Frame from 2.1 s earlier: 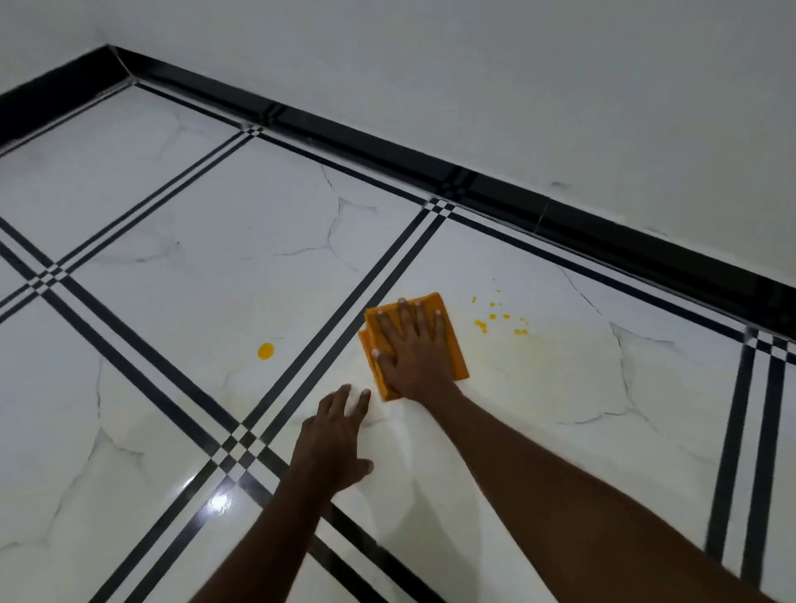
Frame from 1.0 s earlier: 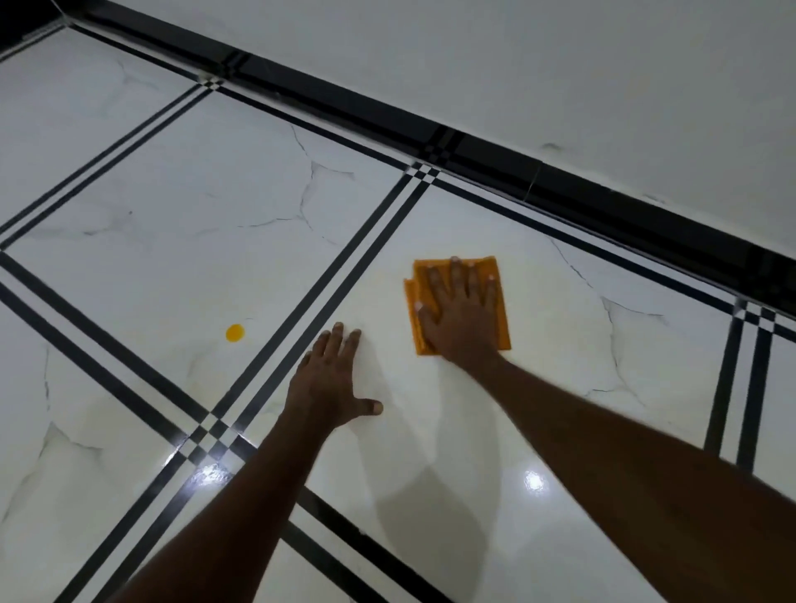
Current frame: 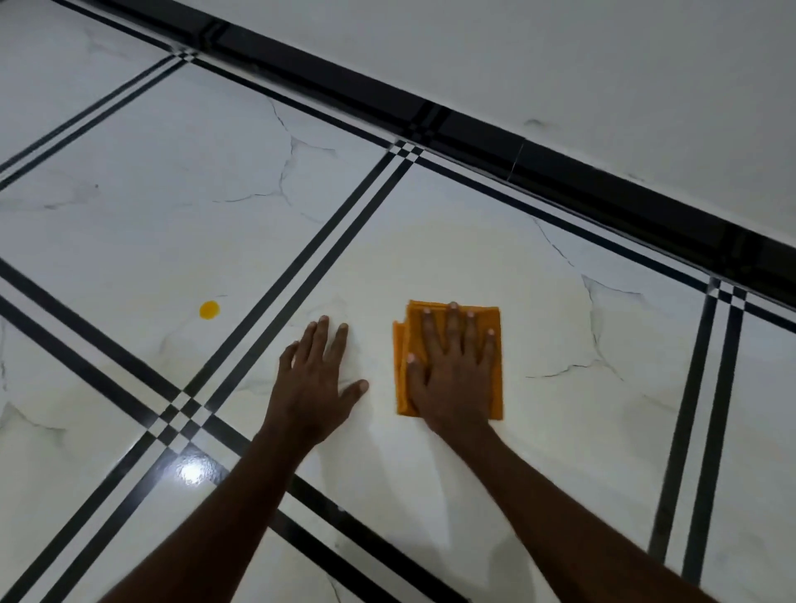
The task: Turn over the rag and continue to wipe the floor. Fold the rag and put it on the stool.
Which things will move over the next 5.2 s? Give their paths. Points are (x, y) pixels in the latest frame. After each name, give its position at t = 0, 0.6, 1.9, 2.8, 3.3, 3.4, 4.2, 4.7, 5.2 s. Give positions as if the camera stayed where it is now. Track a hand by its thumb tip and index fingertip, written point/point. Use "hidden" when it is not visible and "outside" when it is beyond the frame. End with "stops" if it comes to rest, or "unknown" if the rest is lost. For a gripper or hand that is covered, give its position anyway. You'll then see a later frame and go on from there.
orange rag: (449, 359) (432, 334) (193, 389) (197, 365) (251, 360) (278, 322) (445, 358) (344, 310) (65, 131)
left hand: (366, 377)/(340, 322) (272, 391)/(242, 347) (164, 447)/(79, 400) (159, 447)/(75, 397) (218, 419)/(171, 367) (215, 424)/(170, 367) (314, 388)/(274, 325) (247, 387)/(238, 368) outside/(31, 67)
right hand: (419, 355)/(441, 313) (396, 331)/(419, 293) (147, 425)/(125, 381) (153, 392)/(131, 350) (206, 379)/(200, 327) (243, 329)/(243, 286) (403, 349)/(436, 313) (315, 294)/(325, 267) (68, 27)/(29, 69)

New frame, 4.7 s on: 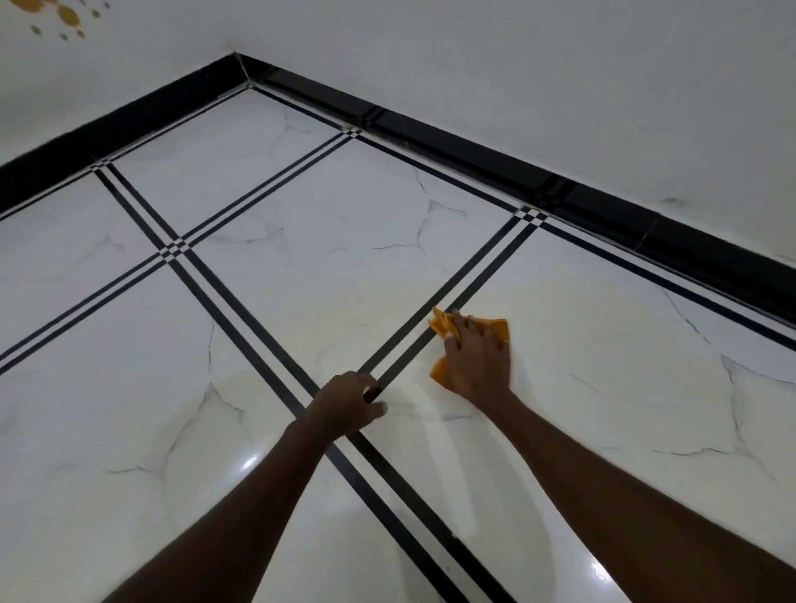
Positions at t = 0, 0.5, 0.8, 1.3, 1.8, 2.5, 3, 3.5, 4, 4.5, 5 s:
orange rag: (470, 352) (352, 213) outside hidden hidden hidden hidden hidden hidden hidden hidden
left hand: (386, 404)/(377, 387) (346, 143)/(350, 178) outside unknown
right hand: (449, 334)/(457, 312) (364, 151)/(331, 173) outside unknown

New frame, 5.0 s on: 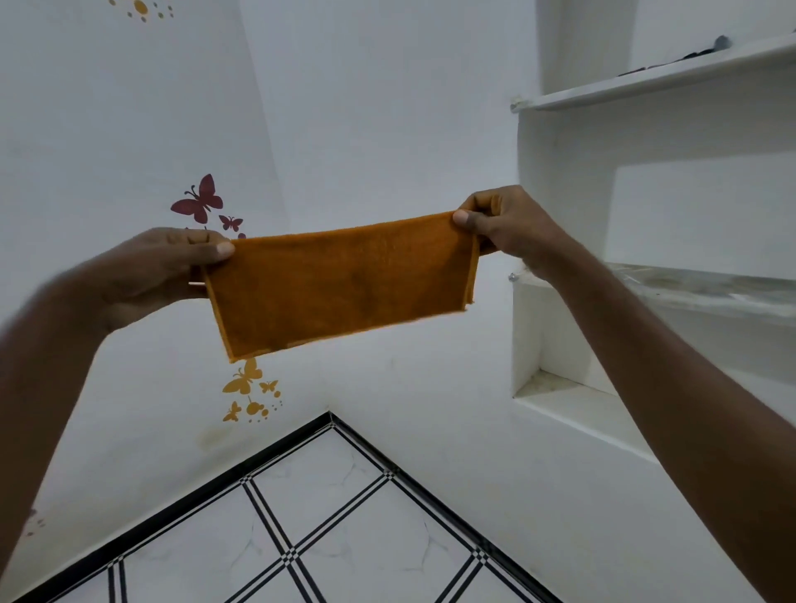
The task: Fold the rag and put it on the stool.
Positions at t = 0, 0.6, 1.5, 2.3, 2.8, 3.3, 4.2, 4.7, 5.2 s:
orange rag: (342, 282) (372, 307) (374, 332) (426, 349) (488, 403) outside hidden hidden hidden
left hand: (240, 251)/(241, 268) (268, 272)/(270, 269) (392, 272)/(374, 303) (373, 304)/(376, 303) (420, 378)/(428, 381) (793, 529)/outside unknown
right hand: (457, 211)/(457, 226) (464, 211)/(473, 241) (402, 245)/(382, 287) (486, 278)/(420, 310) (493, 368)/(487, 371) outside unknown

